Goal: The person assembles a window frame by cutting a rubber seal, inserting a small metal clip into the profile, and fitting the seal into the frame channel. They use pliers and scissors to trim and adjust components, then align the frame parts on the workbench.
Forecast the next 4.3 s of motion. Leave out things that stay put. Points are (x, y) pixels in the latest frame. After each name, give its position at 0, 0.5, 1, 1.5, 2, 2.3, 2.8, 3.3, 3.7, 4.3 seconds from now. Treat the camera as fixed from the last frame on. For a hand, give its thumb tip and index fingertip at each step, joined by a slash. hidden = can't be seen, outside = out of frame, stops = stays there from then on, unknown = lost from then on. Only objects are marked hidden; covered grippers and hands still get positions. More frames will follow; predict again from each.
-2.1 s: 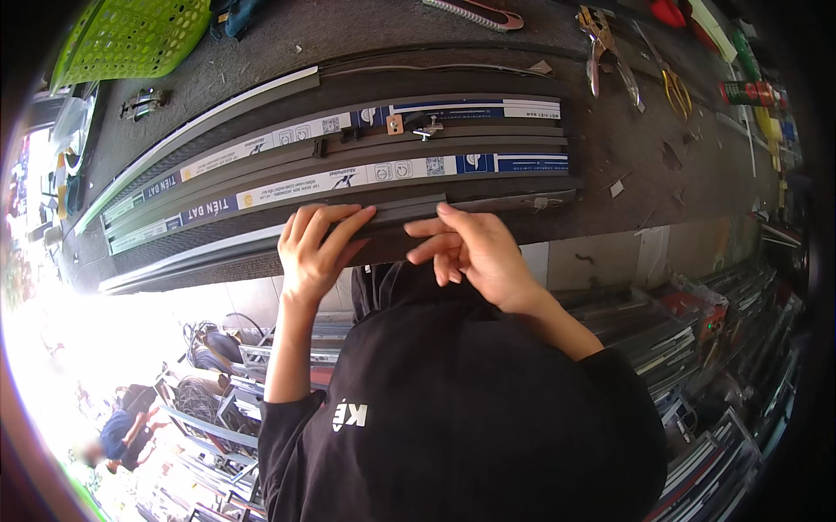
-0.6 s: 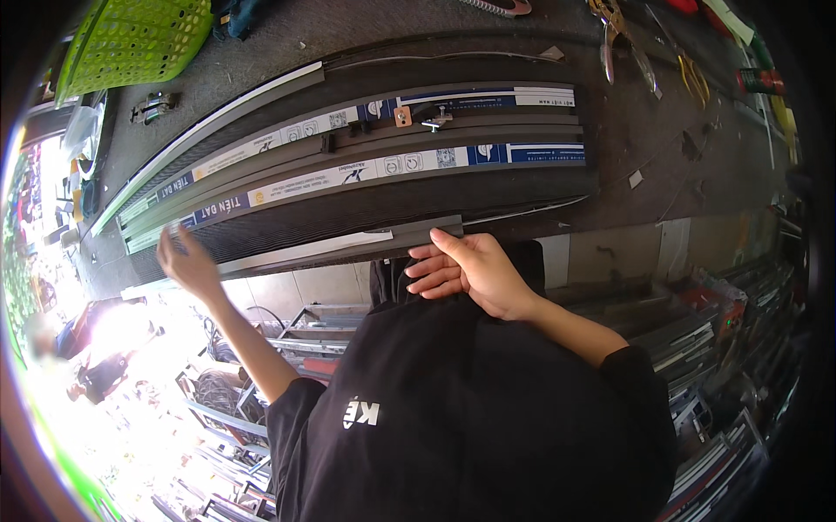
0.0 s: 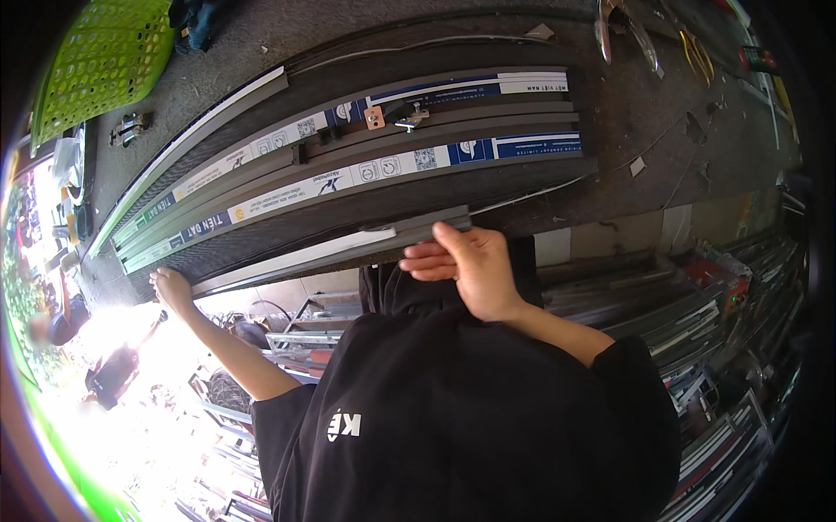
long grey aluminium profile with white strip: (303, 258) (345, 255) (335, 246) (377, 248) (369, 252) (362, 255) (338, 264) (344, 260) (324, 243) (321, 242)
left hand: (158, 266)/(151, 274) (156, 266)/(149, 274) (159, 254)/(146, 259) (491, 236)/(502, 202) (480, 238)/(490, 209) (310, 231)/(288, 218) (169, 268)/(173, 283) (173, 261)/(165, 276) (426, 232)/(426, 200) (427, 232)/(417, 201)
right hand: (439, 225)/(418, 244) (520, 220)/(497, 246) (505, 214)/(487, 237) (558, 211)/(553, 195) (549, 232)/(542, 213) (537, 255)/(521, 267) (518, 215)/(491, 240) (520, 210)/(496, 234) (530, 212)/(505, 234) (547, 220)/(536, 212)

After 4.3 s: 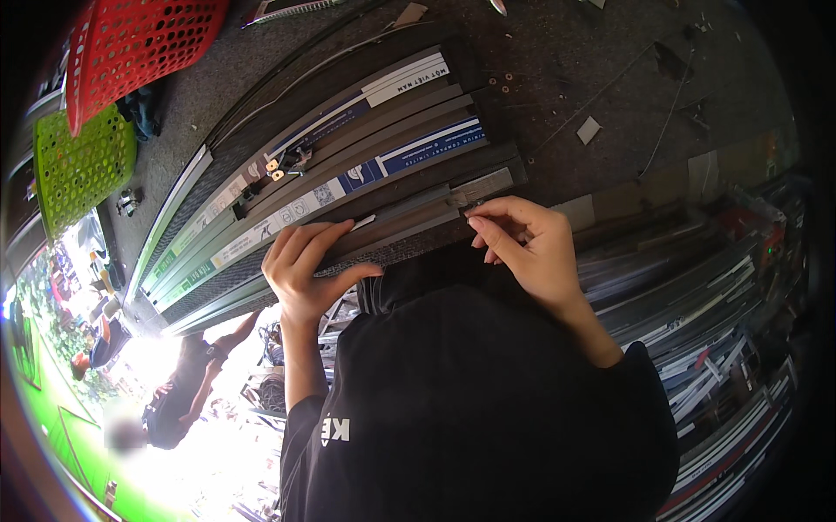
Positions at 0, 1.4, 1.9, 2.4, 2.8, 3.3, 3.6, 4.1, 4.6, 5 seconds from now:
long grey aluminium profile with white strip: (272, 278) (298, 251) (305, 255) (303, 265) (306, 270) (338, 259) (362, 252) (412, 233) (345, 235) (410, 169)
left hand: (362, 251)/(343, 226) (342, 226)/(330, 207) (354, 231)/(336, 210) (390, 237)/(358, 210) (416, 249)/(388, 229) (184, 295)/(182, 313) (186, 296)/(182, 310) (187, 293)/(182, 309) (186, 305)/(178, 302) (211, 291)/(192, 293)
right hand: (475, 221)/(467, 212) (465, 180)/(459, 177) (484, 183)/(480, 175) (510, 175)/(506, 173) (502, 247)/(503, 232) (435, 214)/(417, 243) (472, 205)/(447, 239) (674, 143)/(661, 161) (705, 115)/(695, 111) (692, 107)/(688, 110)

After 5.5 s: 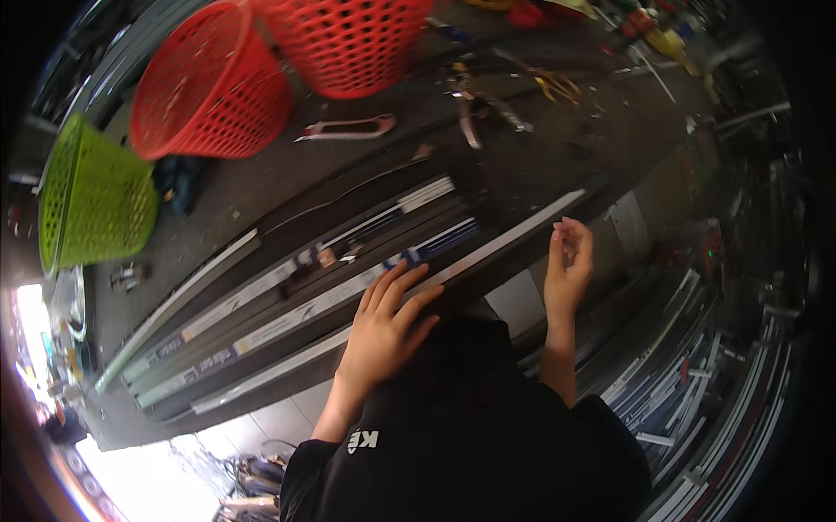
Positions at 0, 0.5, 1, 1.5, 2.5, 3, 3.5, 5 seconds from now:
long grey aluminium profile with white strip: (398, 303) (458, 269) (446, 283) (431, 292) (496, 267) (576, 219) (590, 210) (589, 207)
yellow-handled scissors: (546, 80) (546, 80) (546, 80) (546, 80) (579, 69) (669, 151) (647, 163) (646, 165)
small black clip with thin cord: hidden (565, 156) (592, 119) (622, 104) (627, 107) stops
left hand: (431, 318)/(438, 286) (563, 232)/(570, 203) (566, 214)/(566, 190) (566, 208)/(564, 190) (567, 170)/(573, 195) (591, 179)/(588, 199) (597, 182)/(585, 198) (601, 184)/(587, 206)
right hand: (557, 232)/(561, 220) (579, 139)/(580, 123) (594, 138)/(593, 135) (625, 107)/(622, 100) (571, 87)/(568, 78) (647, 139)/(660, 178) (618, 157)/(641, 189) (618, 159)/(641, 195)

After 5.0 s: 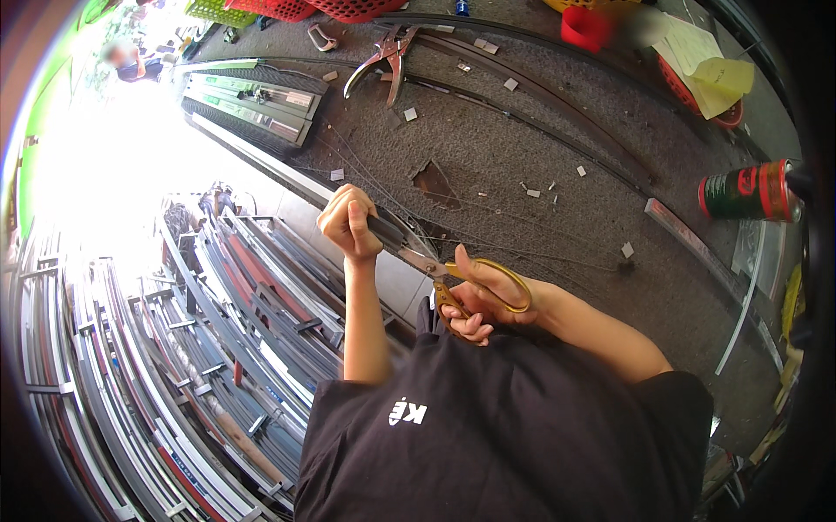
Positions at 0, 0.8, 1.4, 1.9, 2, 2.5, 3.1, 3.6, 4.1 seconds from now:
long grey aluminium profile with white strip: (287, 176) (258, 168) (254, 171) (254, 166) (254, 165) (278, 176) stops
right hand: (462, 239)/(458, 316) (469, 235)/(462, 316) (473, 233)/(466, 311) (479, 238)/(480, 311) (478, 236)/(480, 309) (472, 234)/(472, 310) (461, 244)/(467, 317) (461, 237)/(468, 315) (449, 253)/(471, 310)

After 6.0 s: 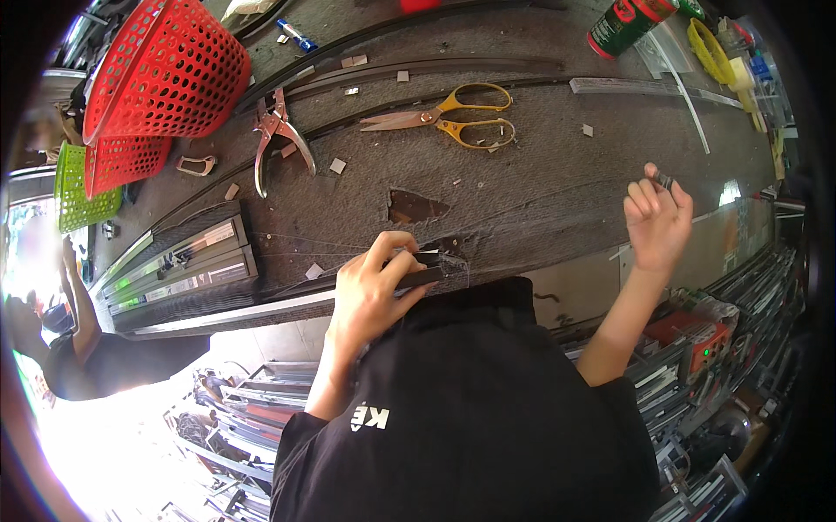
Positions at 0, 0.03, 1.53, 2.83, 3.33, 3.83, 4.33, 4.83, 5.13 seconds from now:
long grey aluminium profile with white strip: (281, 309) (281, 310) (272, 308) (281, 307) (284, 305) (284, 299) (289, 296) stops
small black clip with thin cord: (662, 180) (661, 189) (607, 244) hidden hidden hidden hidden hidden hidden
left hand: (422, 287)/(410, 274) (422, 288)/(411, 275) (430, 282)/(425, 251) (428, 276)/(433, 236) (426, 276)/(425, 231) (417, 272)/(422, 239) (419, 277)/(420, 247) stops
right hand: (669, 178)/(648, 170) (669, 179)/(650, 175) (699, 270)/(697, 216) (455, 260)/(451, 241) (444, 269)/(438, 242) (441, 267)/(430, 242) (448, 266)/(426, 244) (442, 275)/(427, 254) (439, 272)/(427, 259)

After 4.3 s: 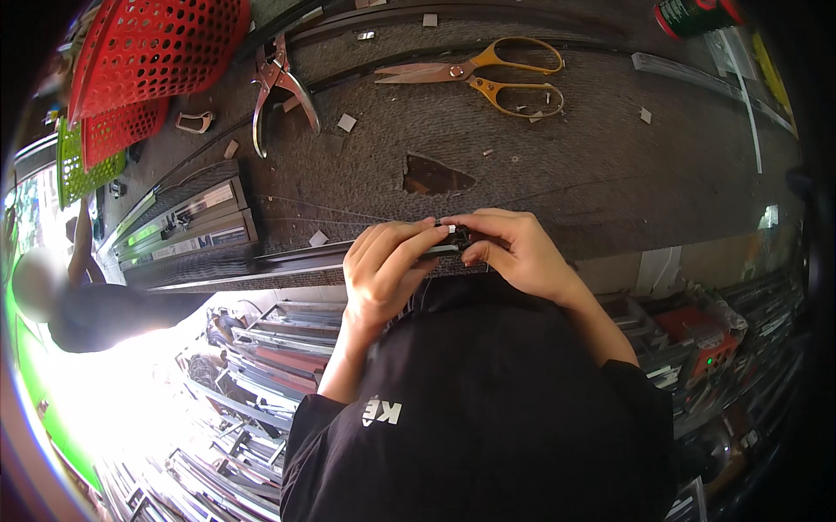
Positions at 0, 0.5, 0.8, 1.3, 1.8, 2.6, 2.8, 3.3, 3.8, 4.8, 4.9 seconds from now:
long grey aluminium profile with white strip: (287, 273) (290, 270) (289, 270) (289, 271) (288, 270) (282, 271) (280, 271) (274, 269) (253, 265) (246, 254) (237, 262)
yellow-handled scissors: (475, 74) (475, 74) (475, 74) (477, 74) (695, 241) (456, 272) (444, 272) (454, 277) (544, 114) (510, 69) (510, 69)
left hand: (434, 255)/(437, 227) (444, 264)/(436, 238) (444, 263)/(436, 232) (434, 262)/(445, 217) (451, 254)/(434, 225) (421, 247)/(406, 236) (426, 250)/(412, 236) (422, 247)/(409, 235) (451, 255)/(447, 221) (250, 250)/(221, 267) (274, 243)/(237, 249)
right hand: (467, 248)/(445, 220) (459, 257)/(445, 229) (456, 253)/(444, 235) (519, 84)/(520, 54) (635, 251)/(614, 255) (454, 306)/(459, 312) (450, 290)/(454, 308) (455, 296)/(462, 309) (543, 147)/(560, 132) (366, 213)/(377, 196) (466, 199)/(472, 184)

